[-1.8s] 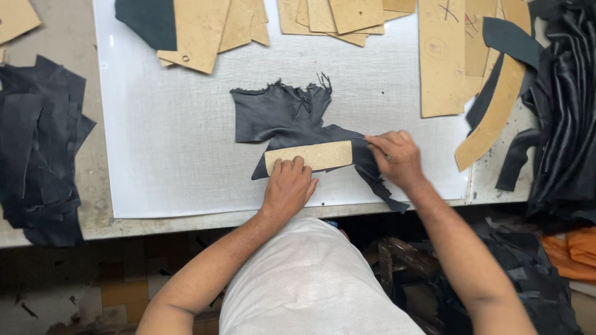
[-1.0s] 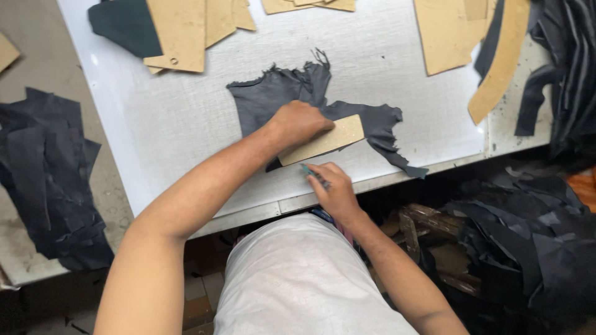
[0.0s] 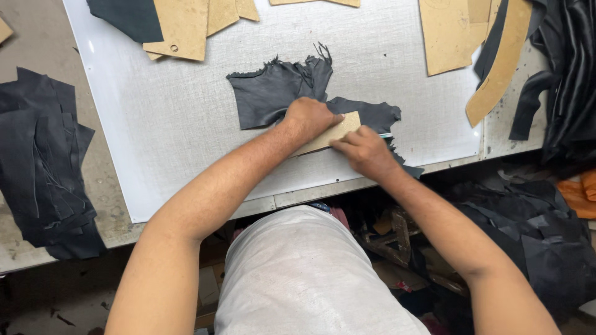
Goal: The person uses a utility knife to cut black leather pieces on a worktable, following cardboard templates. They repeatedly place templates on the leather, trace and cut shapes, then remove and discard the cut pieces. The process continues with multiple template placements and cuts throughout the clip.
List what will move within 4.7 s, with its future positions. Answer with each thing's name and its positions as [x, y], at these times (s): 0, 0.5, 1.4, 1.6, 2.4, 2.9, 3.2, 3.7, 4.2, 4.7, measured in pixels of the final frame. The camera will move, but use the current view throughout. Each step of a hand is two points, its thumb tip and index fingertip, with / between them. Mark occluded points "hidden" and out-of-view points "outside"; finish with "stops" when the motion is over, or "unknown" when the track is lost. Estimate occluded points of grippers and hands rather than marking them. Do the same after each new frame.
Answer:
small rectangular cardboard template: [321, 136] [332, 150] [128, 162] [128, 162] [153, 127] [303, 122] stops
teal utility knife: [377, 137] [400, 117] [361, 105] [373, 101] [386, 106] [399, 89] [322, 107] [340, 107] [357, 106] [387, 128]
ragged black leather scrap: [284, 91] [287, 92] [304, 107] [308, 107] [299, 111] [300, 97] stops
tapered black leather cut piece: hidden [338, 141] [176, 162] stops
left hand: [319, 125]/[341, 117] [323, 164]/[315, 152] [273, 125]/[266, 109] [295, 132]/[281, 103] [146, 157]/[144, 145] [319, 159]/[308, 130] [323, 166]/[308, 135] [324, 164]/[310, 137] [335, 136]/[334, 109] [322, 129]/[334, 106]
right hand: [342, 147]/[333, 142] [383, 121]/[395, 102] [339, 114]/[353, 118] [352, 110]/[363, 114] [371, 111]/[380, 104] [387, 86]/[397, 74] [323, 113]/[312, 100] [309, 118]/[295, 110] [356, 111]/[357, 98] [380, 126]/[378, 114]

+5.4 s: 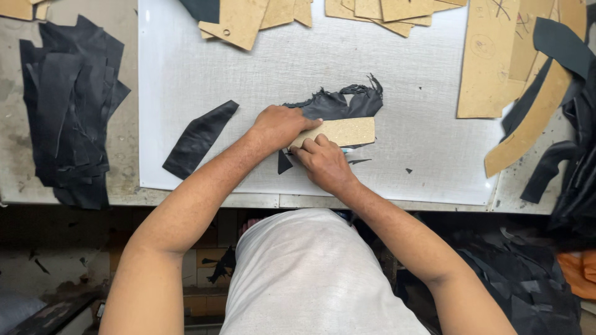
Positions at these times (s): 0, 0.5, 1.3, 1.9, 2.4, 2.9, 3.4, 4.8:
small rectangular cardboard template: [333, 133] [348, 138] [197, 122] [525, 158] [567, 194] stops
teal utility knife: [343, 151] [411, 139] [347, 116] [513, 186] [502, 132] hidden hidden hidden
ragged black leather scrap: [337, 104] [337, 104] [329, 109] [329, 115] [303, 154] [255, 184] hidden hidden
tapered black leather cut piece: [199, 140] [199, 140] [183, 109] [482, 163] [536, 177] stops
left hand: [305, 131]/[318, 123] [339, 152]/[326, 127] [208, 143]/[173, 117] [379, 140]/[378, 102] [310, 185]/[319, 173] [257, 212]/[263, 202] [307, 221]/[314, 210] [306, 214]/[300, 213]
right hand: [304, 156]/[296, 150] [402, 141]/[402, 131] [338, 121]/[348, 102] [505, 172]/[521, 158] [493, 128]/[514, 122] [381, 153]/[415, 139] [348, 269]/[364, 263] [362, 278]/[367, 271]

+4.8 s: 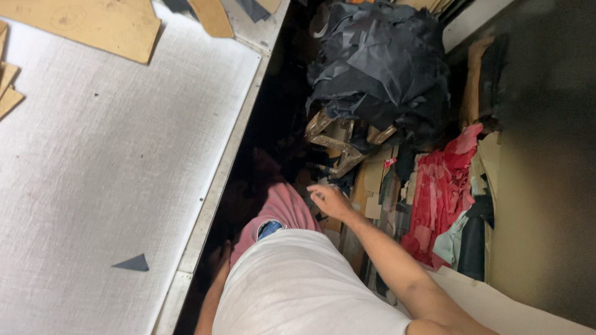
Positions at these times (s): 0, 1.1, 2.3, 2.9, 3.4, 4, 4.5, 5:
black leather offcut with pointed tails: hidden [238, 159] [38, 230] [38, 230] [38, 230] [36, 233] [90, 226] [103, 209]
left hand: [236, 232]/[238, 235] [244, 228]/[210, 203] [225, 262]/[236, 268] [227, 280]/[228, 281] [213, 314]/[221, 317] [65, 288]/[60, 307] [99, 288]/[80, 293] [123, 207]/[74, 219]
right hand: [309, 194]/[306, 186] [259, 163]/[248, 160] [265, 183]/[277, 188] [240, 200]/[251, 201] [253, 201]/[267, 198] [110, 178]/[96, 149] [132, 155]/[127, 151] [130, 156]/[139, 147]

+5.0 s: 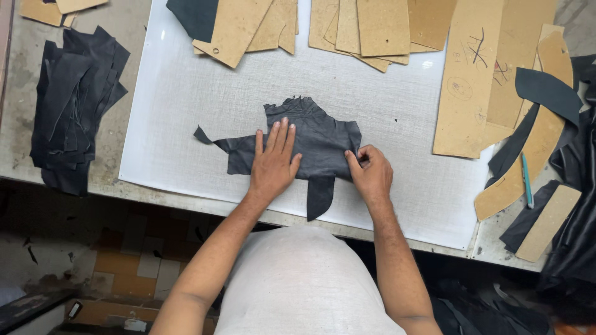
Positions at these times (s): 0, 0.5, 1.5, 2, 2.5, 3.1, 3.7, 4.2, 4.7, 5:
teal utility knife: [527, 181] [527, 181] [519, 167] [428, 180] [369, 179] [370, 178] [376, 184] [385, 171] [378, 179] [391, 181]
cardboard template marked XL with curved notch: [82, 5] [82, 5] [82, 5] [82, 5] [82, 5] outside [184, 41] [306, 160] [303, 160] [297, 157]
left hand: [303, 157]/[291, 125] [319, 161]/[314, 119] [309, 185]/[298, 144] [297, 196]/[297, 159] [216, 56]/[190, 10] outside [136, 82]/[139, 73] [259, 189]/[261, 155] [250, 185]/[254, 147] [252, 177]/[257, 137]
right hand: [349, 154]/[358, 159] [356, 154]/[362, 158] [519, 167]/[521, 160] [431, 169]/[435, 157] [365, 170]/[369, 160] [362, 170]/[366, 161] [372, 170]/[368, 158] [358, 169]/[364, 163] [355, 175]/[361, 170] [371, 171]/[373, 164]

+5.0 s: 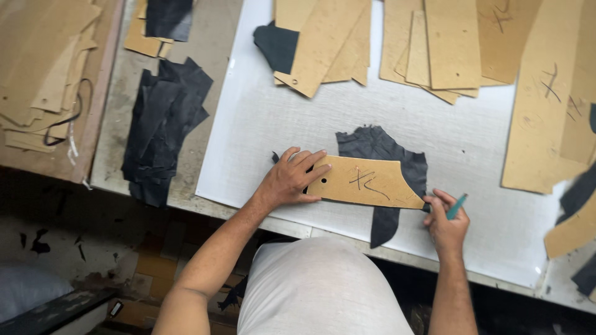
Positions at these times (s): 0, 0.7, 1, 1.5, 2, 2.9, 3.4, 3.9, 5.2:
teal utility knife: [453, 209] [463, 221] [464, 221] [462, 223] [457, 221] [450, 215] [548, 244] [526, 242] outside
cardboard template marked XL with curved notch: [363, 182] [166, 4] [166, 4] [166, 4] hidden hidden hidden hidden hidden
left hand: [316, 199]/[326, 163] [223, 42]/[203, 12] [322, 104]/[311, 73] [309, 91]/[301, 65] [382, 237]/[395, 202] [388, 186]/[385, 151] [380, 213]/[378, 180] [376, 211]/[379, 189] [336, 196]/[328, 169]
right hand: [434, 198]/[434, 191] [447, 206]/[446, 202] [448, 207]/[446, 204] [445, 208]/[443, 205] [440, 208]/[437, 205] [441, 211]/[437, 198] [536, 231]/[539, 225] [520, 239]/[516, 230] outside

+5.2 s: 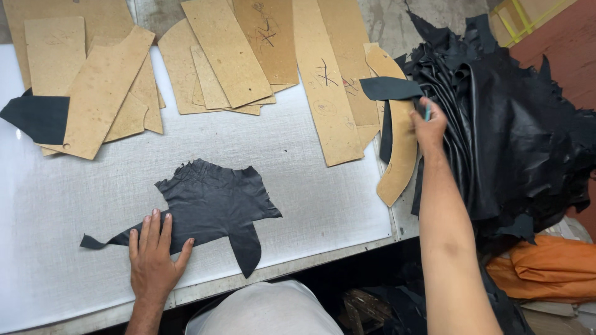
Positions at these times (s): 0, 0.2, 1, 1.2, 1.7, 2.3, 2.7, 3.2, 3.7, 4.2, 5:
teal utility knife: [427, 113] [420, 127] [359, 178] [350, 191] [351, 176] [359, 185] [355, 185] [345, 191] [332, 168] [212, 232] [189, 238]
black leather offcut with pointed tails: [205, 205] [205, 205] [205, 205] [205, 205] [205, 205] [205, 205] [205, 205] [205, 205] [211, 202] [182, 276] [174, 273]
long curved dark leather strip: [391, 88] [391, 122] [258, 176] [249, 184] [272, 180] [248, 180] [264, 173] [304, 192] hidden hidden [383, 123]
left hand: [189, 243]/[169, 219] [218, 227]/[207, 208] [221, 202]/[228, 193] [215, 230]/[210, 209] [209, 202]/[200, 206] [178, 180]/[170, 180] [234, 181]/[229, 175] [297, 211]/[300, 198] [182, 212]/[153, 202] [153, 280]/[142, 244] [178, 280]/[186, 259]
right hand: [410, 107]/[420, 94] [397, 119]/[395, 114] [341, 194]/[339, 177] [328, 191]/[330, 179] [338, 175]/[339, 169] [343, 182]/[345, 176] [340, 183]/[343, 176] [324, 191]/[327, 184] [313, 166]/[312, 157] [199, 254]/[192, 246] [164, 256]/[162, 250]

